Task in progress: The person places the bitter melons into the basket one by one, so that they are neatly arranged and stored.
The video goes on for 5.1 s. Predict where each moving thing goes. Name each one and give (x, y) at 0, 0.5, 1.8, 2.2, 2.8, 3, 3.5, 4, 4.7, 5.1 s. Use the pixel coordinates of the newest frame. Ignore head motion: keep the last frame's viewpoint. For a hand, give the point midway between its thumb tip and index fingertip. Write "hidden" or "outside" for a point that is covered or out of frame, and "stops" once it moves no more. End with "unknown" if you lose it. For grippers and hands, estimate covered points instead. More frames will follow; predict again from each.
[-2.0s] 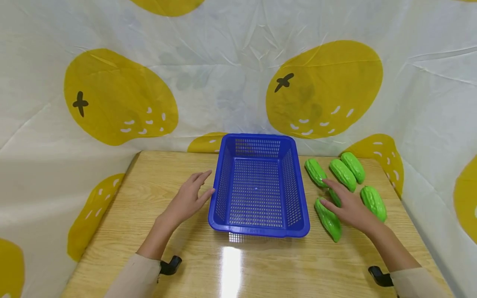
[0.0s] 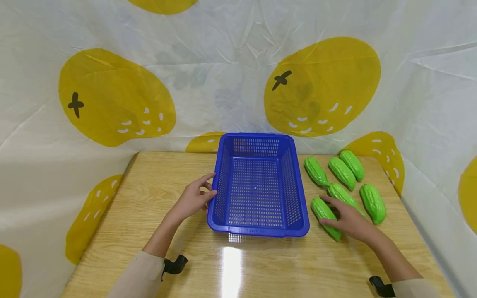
green bitter melon: (326, 218) (325, 217) (328, 193) (323, 179) (305, 167) (298, 165) (281, 161) (263, 168) (250, 173) (246, 182)
right hand: (325, 208) (325, 207) (330, 187) (325, 175) (308, 161) (300, 160) (283, 159) (263, 167) (250, 173) (246, 183)

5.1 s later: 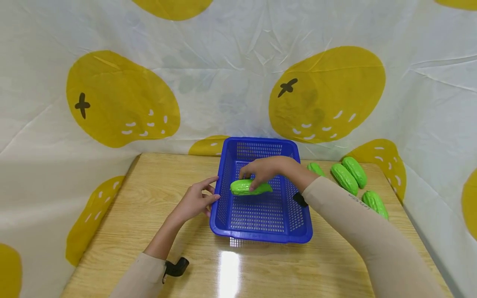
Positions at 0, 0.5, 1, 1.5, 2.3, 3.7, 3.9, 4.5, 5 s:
green bitter melon: (250, 187) (250, 202) (248, 212) (247, 219) (248, 224) stops
right hand: (249, 188) (249, 203) (246, 213) (248, 218) (249, 223) (259, 194) (268, 185) (313, 171) (340, 181)

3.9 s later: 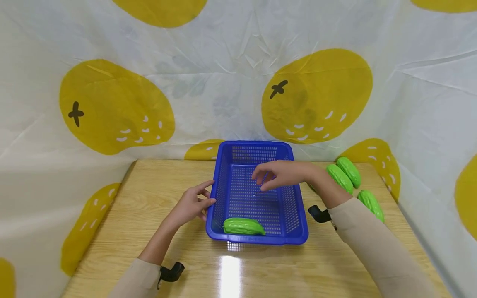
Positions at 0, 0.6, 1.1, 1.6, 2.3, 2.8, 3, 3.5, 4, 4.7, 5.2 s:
green bitter melon: (342, 205) (342, 205) (342, 205) (342, 205) (340, 202) (341, 201) (342, 199) (345, 191) (338, 182) (313, 170) (292, 163)
right hand: (262, 186) (306, 171) (333, 180) (340, 191) (340, 201) (343, 200) (345, 198) (348, 190) (341, 181) (318, 168) (295, 164)

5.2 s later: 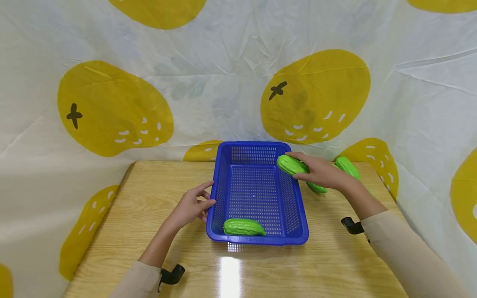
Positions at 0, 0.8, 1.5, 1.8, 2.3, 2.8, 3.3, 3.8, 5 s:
green bitter melon: (293, 166) (273, 169) (256, 174) (249, 178) (245, 185) (244, 193) (244, 203) (244, 207) (243, 211)
right hand: (295, 165) (274, 169) (258, 174) (250, 178) (245, 185) (243, 193) (243, 204) (242, 207) (241, 212)

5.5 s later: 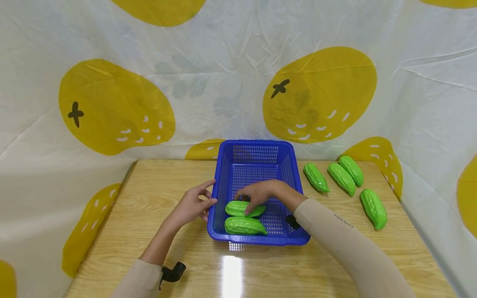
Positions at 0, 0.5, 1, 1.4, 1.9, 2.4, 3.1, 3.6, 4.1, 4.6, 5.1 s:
right hand: (243, 210) (245, 210) (244, 211) (244, 209) (245, 200) (247, 184) (275, 162) (310, 163) (344, 172) (368, 180) (378, 186)

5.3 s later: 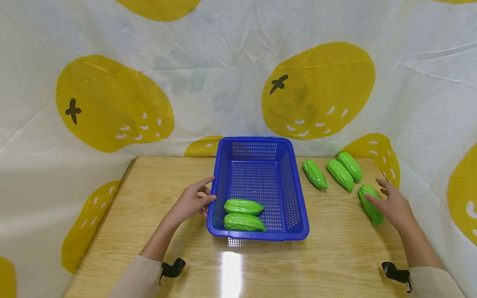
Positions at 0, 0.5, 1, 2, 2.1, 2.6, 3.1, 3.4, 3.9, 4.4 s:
green bitter melon: (370, 204) (370, 204) (369, 203) (365, 182) (361, 179) (334, 164) (304, 153) (289, 154) (272, 158) (254, 165)
right hand: (378, 186) (375, 192) (374, 194) (367, 171) (363, 169) (335, 158) (305, 149) (291, 150) (274, 156) (256, 164)

